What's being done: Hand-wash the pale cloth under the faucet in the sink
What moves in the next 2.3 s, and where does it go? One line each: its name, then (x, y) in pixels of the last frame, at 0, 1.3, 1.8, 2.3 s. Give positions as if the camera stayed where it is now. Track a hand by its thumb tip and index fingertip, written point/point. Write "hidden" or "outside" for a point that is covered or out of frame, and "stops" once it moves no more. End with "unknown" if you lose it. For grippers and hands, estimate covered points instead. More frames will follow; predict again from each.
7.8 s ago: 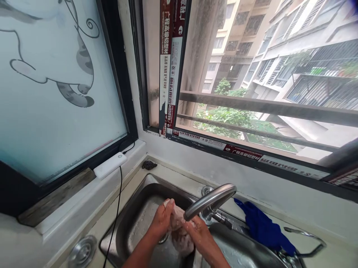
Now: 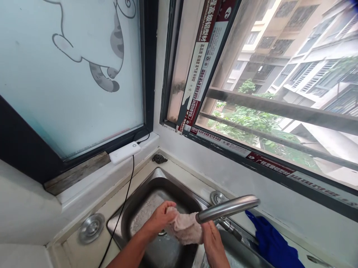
pale pink cloth: (186, 228) (205, 243) (180, 221) (176, 211)
left hand: (178, 218)/(174, 207) (229, 212)/(218, 212) (182, 203)/(182, 200) (186, 214)/(184, 205)
right hand: (200, 220)/(196, 222) (219, 221)/(199, 212) (185, 202)/(183, 208) (180, 194)/(182, 200)

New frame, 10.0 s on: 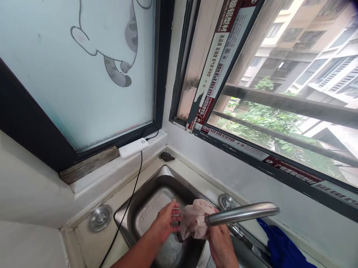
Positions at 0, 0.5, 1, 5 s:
pale pink cloth: (196, 219) (192, 221) (191, 220) (198, 226)
left hand: (176, 201)/(182, 209) (185, 205)/(194, 211) (188, 204)/(194, 208) (209, 260)/(198, 207)
right hand: (205, 212)/(201, 205) (202, 212)/(198, 211) (203, 203)/(201, 204) (200, 204)/(189, 204)

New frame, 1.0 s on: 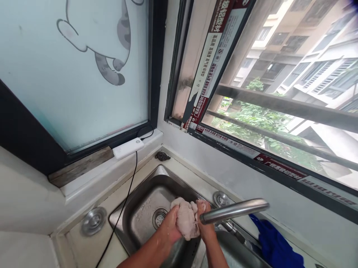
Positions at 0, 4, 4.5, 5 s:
pale pink cloth: (187, 218) (194, 224) (193, 226) (176, 222)
left hand: (184, 203)/(190, 206) (205, 256)/(193, 205) (194, 225)/(193, 207) (173, 198)/(175, 201)
right hand: (198, 201)/(197, 202) (195, 202)/(185, 202) (193, 220)/(187, 216) (181, 233)/(183, 228)

